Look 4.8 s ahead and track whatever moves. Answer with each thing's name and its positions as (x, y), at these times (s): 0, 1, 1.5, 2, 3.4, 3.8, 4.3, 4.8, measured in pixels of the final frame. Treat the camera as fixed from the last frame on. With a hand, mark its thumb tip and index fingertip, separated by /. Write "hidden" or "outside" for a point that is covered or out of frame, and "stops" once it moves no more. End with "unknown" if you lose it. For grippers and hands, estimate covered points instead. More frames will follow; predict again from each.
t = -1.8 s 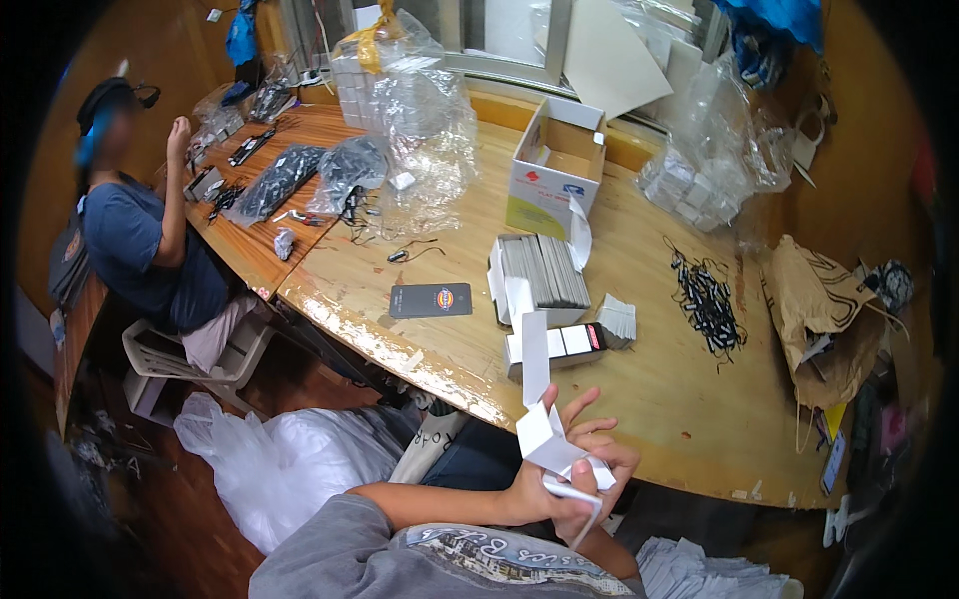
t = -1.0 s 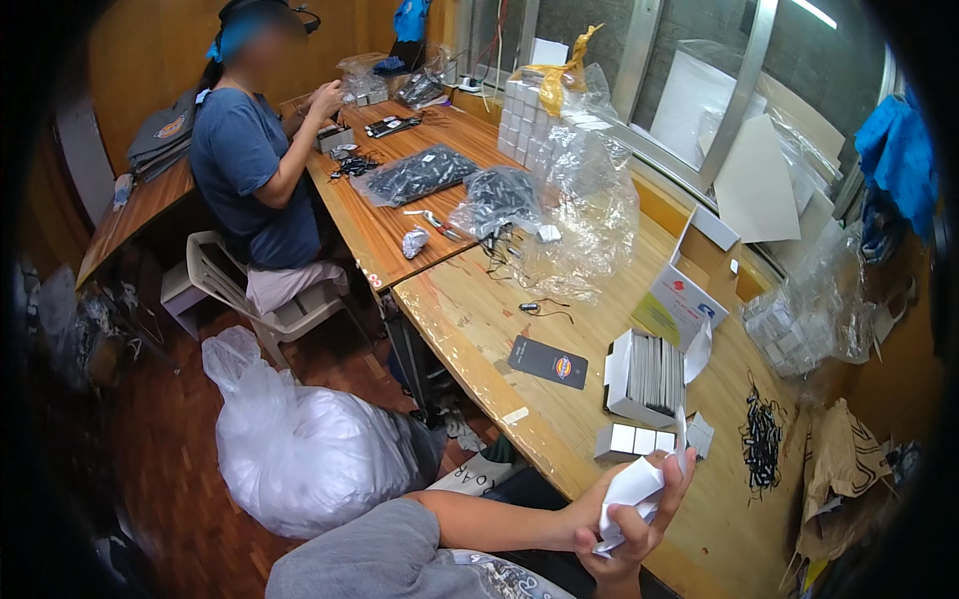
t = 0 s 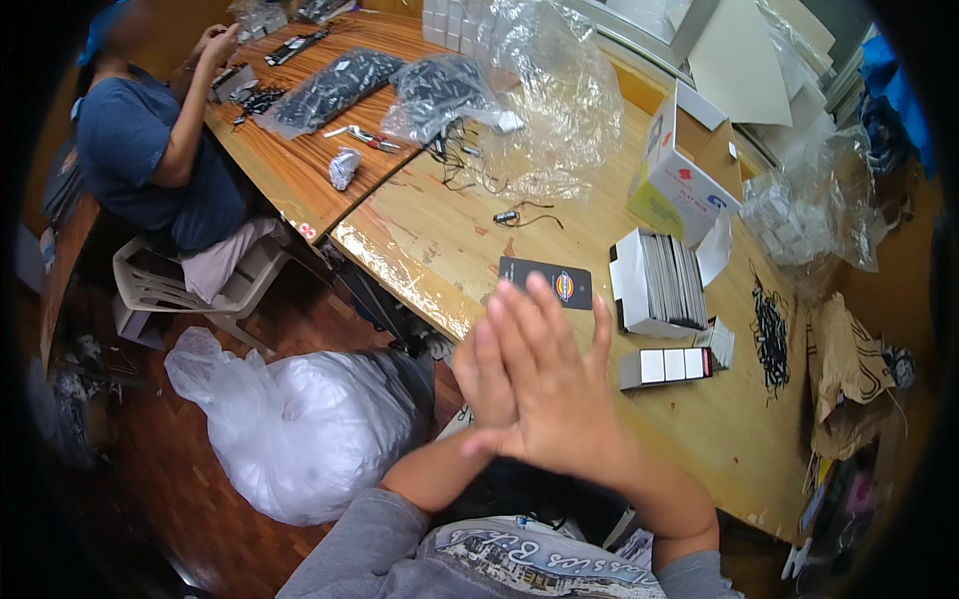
small stack of white labels: (508, 121) (577, 170) (613, 199) (614, 183) stops
white paper wrapper for hang tags: (637, 297) (637, 297) (637, 297) (637, 297) (637, 297) (632, 301) (686, 223) (658, 241)
stack of black hang tags: (671, 280) (671, 280) (671, 280) (671, 280) (671, 280) (661, 271) (696, 282) hidden
left hand: (485, 334)/(514, 335) (496, 118)/(497, 113) (493, 129)/(487, 107) (593, 172)/(581, 172) (580, 304)/(569, 261) (641, 260)/(603, 232) (641, 269)/(629, 213) (623, 253)/(640, 210)
right hand: (482, 396)/(495, 315) (515, 153)/(512, 143) (615, 214)/(596, 201) (707, 344)/(694, 308) (724, 326)/(715, 310) (662, 260)/(685, 228) (688, 276)/(728, 196) (696, 268)/(697, 214)

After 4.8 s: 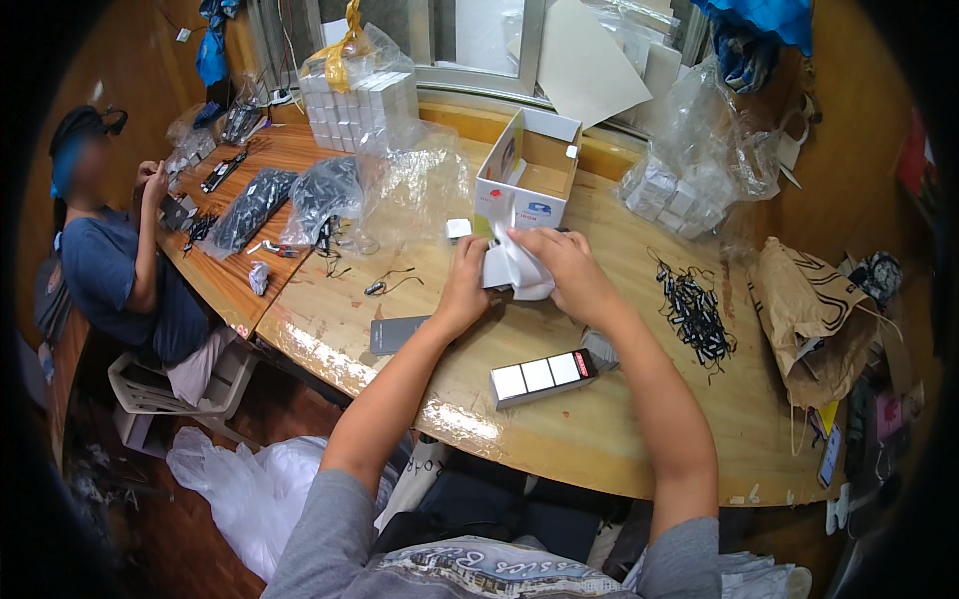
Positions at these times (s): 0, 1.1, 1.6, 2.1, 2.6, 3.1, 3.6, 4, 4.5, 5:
white paper wrapper for hang tags: (512, 265) (508, 245) (496, 284) (445, 210) (511, 262) (525, 305) (321, 277) (281, 410) hidden hidden
left hand: (493, 286)/(492, 243) (470, 210)/(470, 192) (478, 287)/(456, 230) (433, 170)/(424, 173) (500, 216)/(551, 210) (489, 312)/(553, 269) (251, 337)/(289, 316) (261, 373)/(273, 395) (400, 342)/(399, 336) (530, 235)/(502, 246)
right hand: (550, 277)/(515, 229) (512, 196)/(512, 188) (517, 266)/(522, 260) (440, 209)/(450, 166) (483, 227)/(494, 188) (499, 251)/(529, 257) (307, 362)/(307, 316) (598, 346)/(595, 327) (600, 329)/(589, 288) (570, 341)/(551, 265)

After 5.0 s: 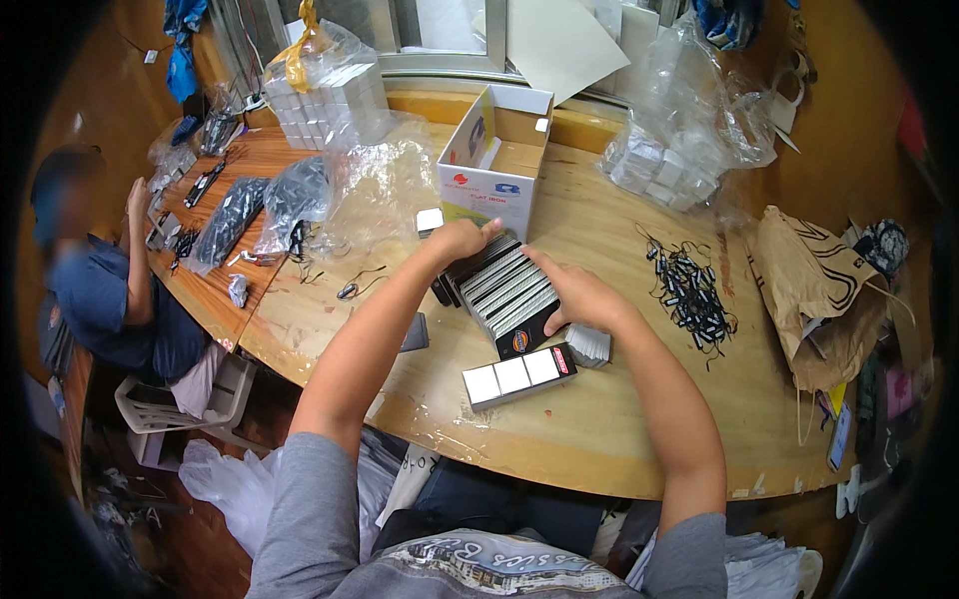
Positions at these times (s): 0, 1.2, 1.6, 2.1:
stack of black hang tags: (502, 289) (491, 271) (503, 269) (526, 249)
left hand: (504, 221)/(478, 235) (441, 290)/(448, 289) (459, 287)/(461, 289) (504, 246)/(491, 233)
right hand: (553, 332)/(526, 252) (505, 303)/(485, 228) (519, 296)/(507, 219) (531, 275)/(534, 210)

